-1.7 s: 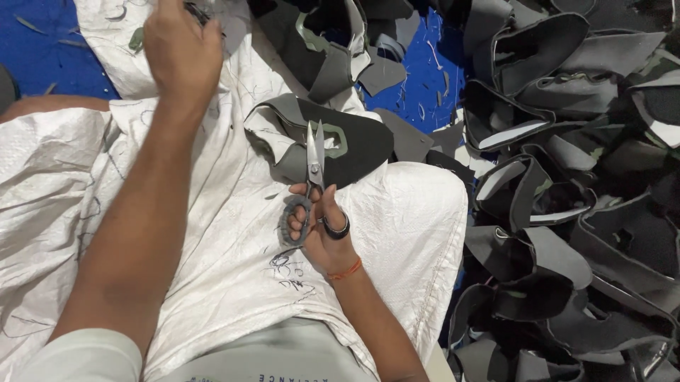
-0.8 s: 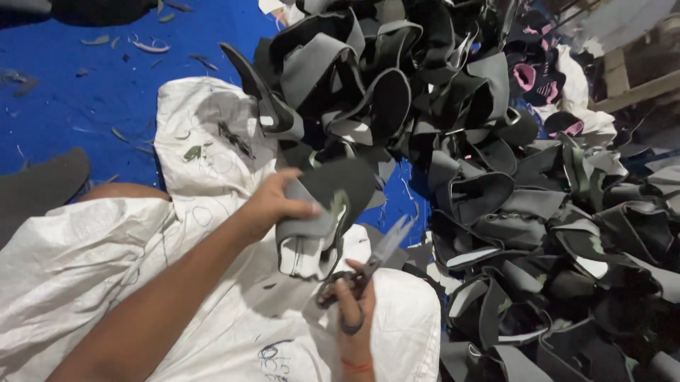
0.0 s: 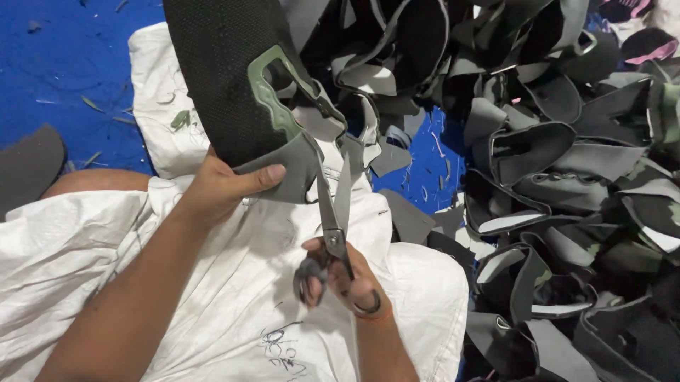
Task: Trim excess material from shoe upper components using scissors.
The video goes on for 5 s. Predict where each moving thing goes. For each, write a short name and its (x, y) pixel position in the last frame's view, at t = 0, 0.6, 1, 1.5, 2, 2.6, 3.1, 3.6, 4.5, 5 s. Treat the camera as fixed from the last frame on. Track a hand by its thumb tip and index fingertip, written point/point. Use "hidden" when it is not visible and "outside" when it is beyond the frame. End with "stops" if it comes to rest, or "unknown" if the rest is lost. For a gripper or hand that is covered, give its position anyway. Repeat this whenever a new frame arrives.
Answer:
large metal scissors: (335, 242) (336, 250) (355, 239) (421, 231) (398, 230) (403, 234) (404, 251) (406, 253) (333, 269) (331, 264)
black and gray shoe upper with green trim: (266, 106) (283, 124) (276, 118) (321, 253) (326, 260) (354, 204) (342, 214) (297, 187) (322, 194) (313, 192)
left hand: (277, 172)/(276, 135) (275, 194)/(291, 147) (273, 191)/(283, 147) (266, 305)/(336, 260) (323, 284)/(345, 261) (339, 250)/(336, 237) (338, 248)/(335, 236) (264, 154)/(297, 158) (274, 175)/(312, 147) (275, 175)/(316, 155)
right hand: (346, 278)/(308, 241) (389, 280)/(310, 271) (353, 282)/(325, 254) (375, 251)/(391, 212) (366, 243)/(383, 219) (364, 248)/(391, 224) (357, 257)/(383, 238) (366, 278)/(379, 245) (387, 303)/(298, 291) (347, 310)/(311, 287)

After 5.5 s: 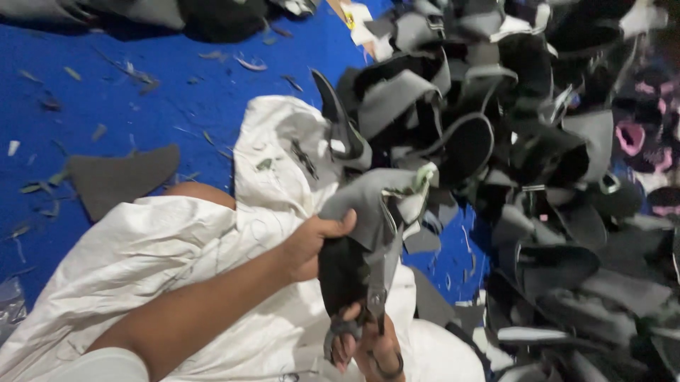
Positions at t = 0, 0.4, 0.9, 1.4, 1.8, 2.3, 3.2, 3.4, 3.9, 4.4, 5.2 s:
large metal scissors: (375, 300) (386, 297) (379, 290) (379, 293) (371, 299) (417, 294) (420, 293) (392, 314) (385, 342) (385, 341) (417, 346)
black and gray shoe upper with green trim: (367, 233) (369, 237) (370, 225) (362, 231) (360, 236) (363, 213) (353, 243) (349, 235) (343, 255) stops
left hand: (349, 210)/(366, 230) (356, 211)/(378, 221) (352, 205)/(370, 230) (350, 202)/(366, 213) (351, 206)/(367, 207) (348, 228)/(358, 220) (353, 228)/(365, 222) (340, 212)/(354, 205) (343, 231)/(353, 216) (343, 237)/(354, 221) (342, 245)/(353, 229)
right hand: (394, 342)/(348, 313) (401, 336)/(359, 311) (375, 326)/(356, 303) (362, 328)/(357, 311) (377, 349)/(341, 313) (387, 329)/(384, 297) (377, 305)/(399, 283) (370, 345)/(382, 299) outside/(361, 349) outside/(364, 352) outside/(380, 358)

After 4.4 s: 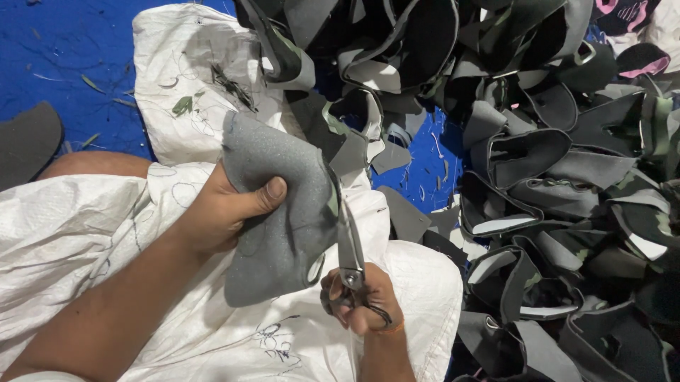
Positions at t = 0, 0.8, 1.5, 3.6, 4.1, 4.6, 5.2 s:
large metal scissors: (352, 278) (384, 274) (369, 209) hidden (417, 190) (406, 190) (402, 195)
black and gray shoe upper with green trim: (282, 207) (283, 209) (314, 193) (394, 229) outside hidden hidden
left hand: (280, 184)/(292, 162) (281, 195)/(292, 171) (292, 210)/(306, 182) (361, 231)/(365, 228) outside (225, 142)/(230, 116) outside
right hand: (372, 316)/(333, 291) (368, 323)/(349, 293) (371, 239)/(374, 215) unknown

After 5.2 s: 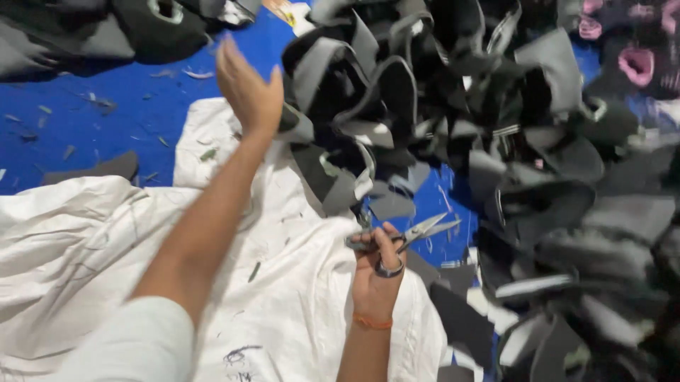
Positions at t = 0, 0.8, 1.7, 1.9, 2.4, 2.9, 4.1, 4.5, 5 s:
large metal scissors: (406, 238) (288, 249) (288, 253) (336, 237) (335, 230) (323, 229) (284, 236) (290, 237) (300, 241)
black and gray shoe upper with green trim: (292, 122) (257, 163) (249, 174) (224, 147) (253, 229) (251, 232) (260, 223) (258, 216) (255, 228)
left hand: (294, 86)/(264, 65) (257, 185)/(243, 178) (242, 203)/(238, 194) (203, 189)/(207, 176) (232, 245)/(245, 245) (270, 227)/(263, 204) (289, 183)/(290, 184) (297, 185)/(292, 187) (252, 161)/(246, 141)
right hand: (381, 233)/(386, 225) (297, 278)/(268, 258) (282, 288)/(288, 251) (304, 260)/(311, 232) (307, 241)/(312, 236) (297, 258)/(307, 242) (309, 239)/(274, 245) (299, 237)/(279, 242) (288, 249)/(285, 247)

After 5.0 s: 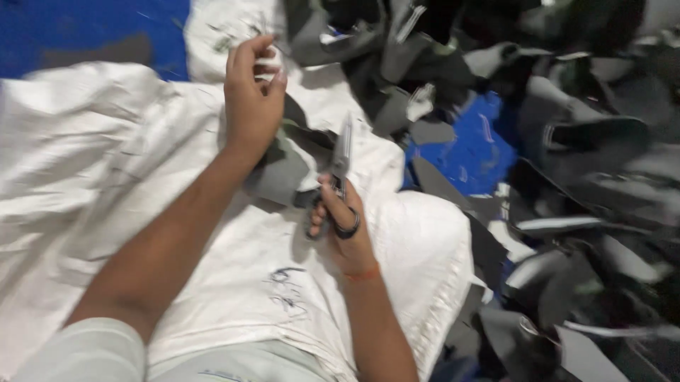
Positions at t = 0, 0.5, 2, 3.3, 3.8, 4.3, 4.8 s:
large metal scissors: (338, 175) (335, 187) (328, 194) (350, 188) (432, 137) (436, 130) (373, 136)
black and gray shoe upper with green trim: (287, 154) (287, 154) (287, 154) (324, 139) (343, 85) (341, 72) (284, 24)
left hand: (282, 74)/(276, 46) (149, 129)/(142, 128) (89, 150)/(62, 143) (318, 197)/(309, 181) (340, 101)/(346, 68) (332, 99)/(351, 73) (300, 67)/(304, 6)
right hand: (326, 185)/(319, 181) (317, 205)/(314, 201) (310, 209)/(311, 206) (329, 207)/(332, 199) (404, 153)/(408, 138) (380, 154)/(389, 135) (369, 193)/(346, 149)

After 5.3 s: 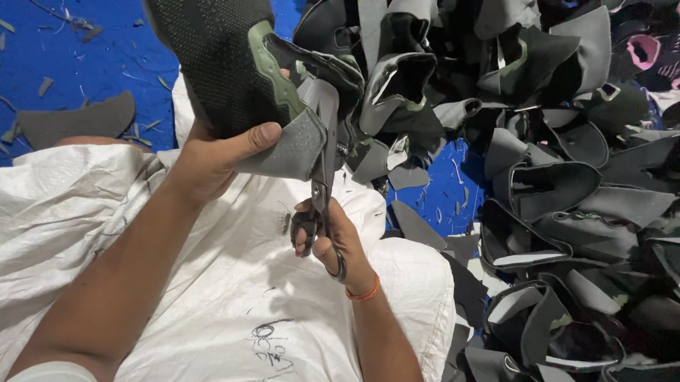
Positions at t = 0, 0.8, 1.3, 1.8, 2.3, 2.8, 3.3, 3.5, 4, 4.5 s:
large metal scissors: (320, 193) (318, 205) (407, 180) (397, 197) (377, 201) (367, 218) (333, 232) (333, 233) (349, 217) (343, 214)
black and gray shoe upper with green trim: (260, 90) (250, 65) (323, 224) (306, 227) (322, 227) (272, 115) (327, 145) (338, 155) (301, 145) (289, 161)
left hand: (276, 129)/(277, 79) (268, 130)/(270, 77) (280, 263)/(315, 239) (272, 221)/(314, 200) (325, 270)/(327, 246) (269, 120)/(275, 106) (256, 124)/(303, 107) (268, 133)/(313, 117) (263, 131)/(294, 119) (272, 137)/(290, 123)
right hand: (324, 247)/(299, 207) (299, 237)/(306, 227) (363, 202)/(379, 176) (361, 210)/(385, 184) (352, 207)/(371, 181) (366, 278)/(329, 222) (377, 271)/(302, 255) (368, 280)/(303, 249) (364, 267)/(325, 239) (374, 265)/(316, 251)

